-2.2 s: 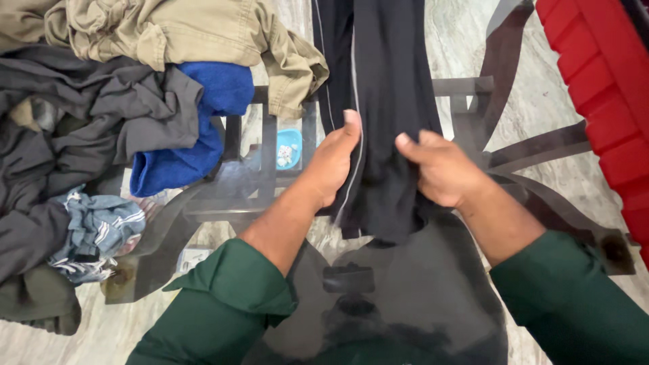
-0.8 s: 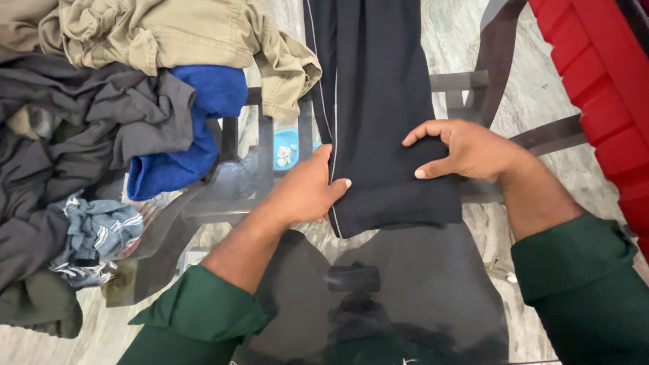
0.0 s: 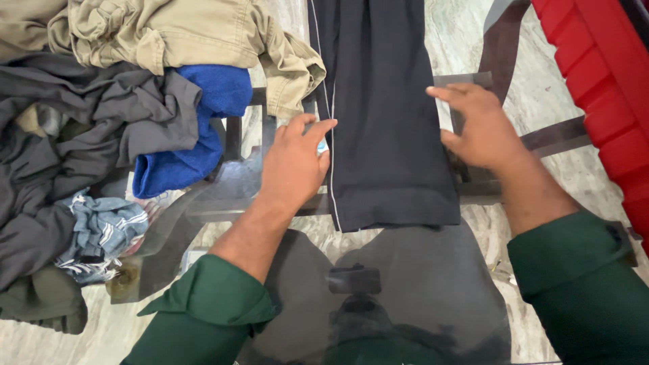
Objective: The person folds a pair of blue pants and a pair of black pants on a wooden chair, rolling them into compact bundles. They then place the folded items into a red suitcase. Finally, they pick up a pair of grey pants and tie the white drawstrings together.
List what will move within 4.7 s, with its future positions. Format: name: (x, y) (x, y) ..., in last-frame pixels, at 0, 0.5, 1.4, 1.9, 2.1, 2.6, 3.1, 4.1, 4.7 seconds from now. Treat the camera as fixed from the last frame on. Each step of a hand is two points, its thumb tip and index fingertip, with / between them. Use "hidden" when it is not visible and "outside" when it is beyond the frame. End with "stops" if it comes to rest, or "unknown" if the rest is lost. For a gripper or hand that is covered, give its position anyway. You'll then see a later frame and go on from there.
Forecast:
black pants with white piping: (379, 106) (379, 105) (386, 149) (392, 152) (391, 148) (383, 138) (383, 143) (385, 164) (391, 173)
left hand: (327, 158)/(334, 121) (332, 171)/(362, 161) (360, 304)/(409, 283) (369, 58)/(359, 48) (360, 30)/(351, 42) outside (329, 14)/(315, 2) (351, 125)/(315, 69) (347, 152)/(342, 114)
right hand: (444, 133)/(431, 91) (454, 155)/(408, 149) (450, 246)/(406, 217) (377, 136)/(391, 90) (371, 137)/(386, 91) (371, 138)/(388, 91) (373, 141)/(389, 92) (372, 153)/(377, 106) (377, 154)/(381, 108)

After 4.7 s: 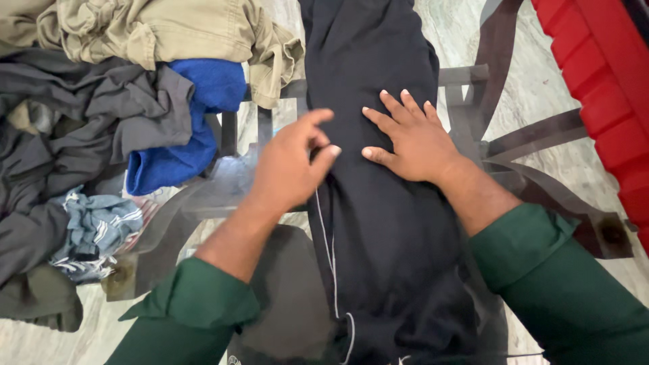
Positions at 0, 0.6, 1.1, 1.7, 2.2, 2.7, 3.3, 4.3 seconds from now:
black pants with white piping: (380, 172) (387, 165) (385, 168) (380, 169) (361, 160) (369, 134) (370, 136) (370, 124)
left hand: (334, 154)/(327, 116) (338, 158)/(349, 143) (312, 164)/(310, 105) (323, 265)/(380, 265) (337, 275)/(387, 262) (321, 166)/(345, 159) (333, 202)/(326, 134) (312, 154)/(309, 87)
right hand: (366, 154)/(368, 108) (386, 78)/(401, 68) (449, 112)/(452, 68) (437, 234)/(380, 213) (447, 303)/(417, 298) (428, 162)/(405, 169) (429, 181)/(416, 168) (412, 133)/(437, 66)

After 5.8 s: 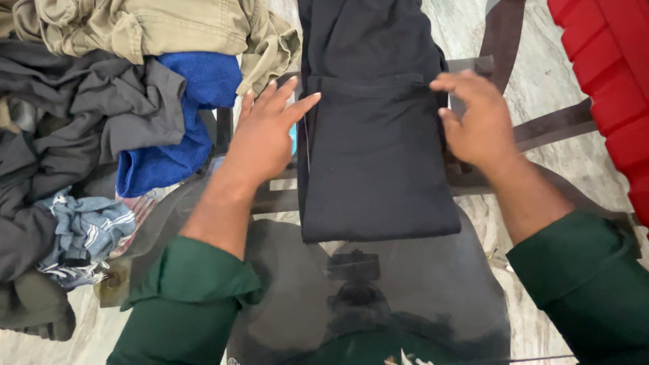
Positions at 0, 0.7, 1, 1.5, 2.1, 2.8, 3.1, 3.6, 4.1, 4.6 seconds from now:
black pants with white piping: (375, 122) (381, 125) (379, 123) (378, 98) (374, 94) (371, 98) (372, 95) (367, 103) (374, 95) (376, 100)
left hand: (286, 132)/(319, 97) (319, 186)/(360, 142) (336, 220)/(364, 199) (319, 122)/(335, 116) (323, 139)/(298, 83) (334, 174)/(339, 116) (327, 153)/(332, 117) (313, 114)/(316, 107) (327, 143)/(320, 108) (326, 121)/(313, 102)
right hand: (440, 114)/(436, 86) (437, 164)/(415, 110) (438, 202)/(394, 180) (444, 125)/(431, 117) (433, 117)/(456, 84) (401, 170)/(400, 106) (423, 148)/(410, 102) (414, 152)/(431, 68) (432, 106)/(425, 96) (436, 99)/(457, 68)

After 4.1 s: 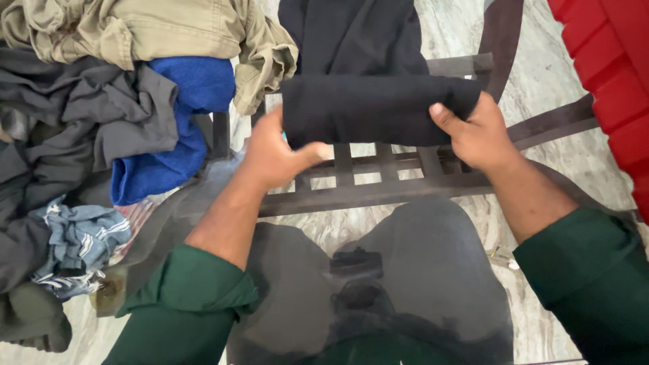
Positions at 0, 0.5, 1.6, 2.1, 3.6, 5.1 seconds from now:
black pants with white piping: (373, 96) (375, 102) (374, 101) (376, 102) (371, 101) (384, 112)
left hand: (326, 145)/(318, 109) (325, 122)/(312, 102) (313, 156)/(327, 111) (291, 119)/(297, 114) (331, 168)/(346, 100) (323, 103)/(290, 76)
right hand: (432, 109)/(425, 99) (436, 102)/(457, 71) (442, 136)/(424, 100) (452, 113)/(461, 79) (404, 167)/(403, 92) (451, 87)/(481, 63)

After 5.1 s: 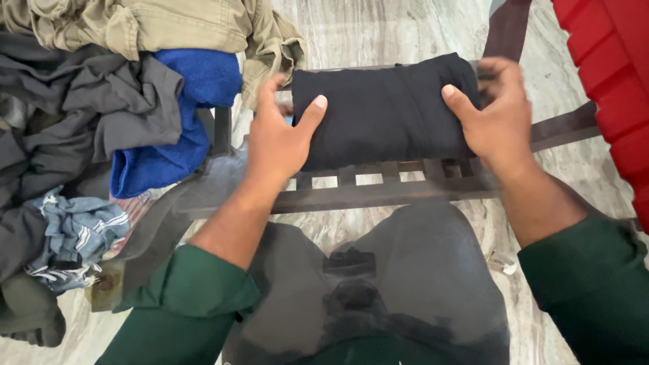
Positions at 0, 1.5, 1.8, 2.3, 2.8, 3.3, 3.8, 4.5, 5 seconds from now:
black pants with white piping: (383, 114) (375, 108) (383, 99) (378, 105) (372, 98) (455, 68) outside outside outside
left hand: (322, 103)/(288, 75) (362, 140)/(350, 112) (320, 122)/(332, 88) (371, 160)/(344, 106) (325, 132)/(345, 119) (410, 89)/(420, 71) outside outside outside
right hand: (450, 89)/(480, 66) (408, 106)/(434, 85) (400, 118)/(388, 137) (380, 141)/(380, 139) (463, 108)/(407, 102) (604, 46)/(573, 29) outside outside outside

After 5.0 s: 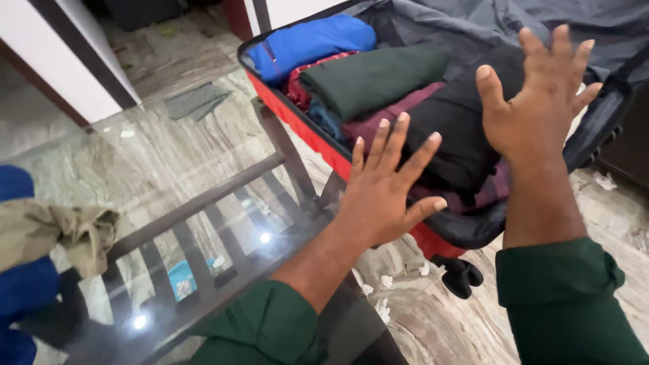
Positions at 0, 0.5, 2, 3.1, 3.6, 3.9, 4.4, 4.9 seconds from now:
grey drawstring pants: outside outside outside outside (77, 284) (71, 287) (154, 230) (243, 194)
left hand: (443, 201)/(431, 133) (193, 223)/(194, 194) (208, 313)/(209, 306) (139, 299)/(134, 283) (167, 306)/(143, 294) (171, 309)/(118, 276) (167, 309)/(103, 280) outside/(100, 327)
right hand: (481, 72)/(521, 37) (329, 132)/(278, 77) (167, 285)/(157, 279) (172, 291)/(147, 273) (301, 129)/(304, 123) (273, 137)/(293, 116) (238, 188)/(236, 179) (283, 125)/(285, 123)

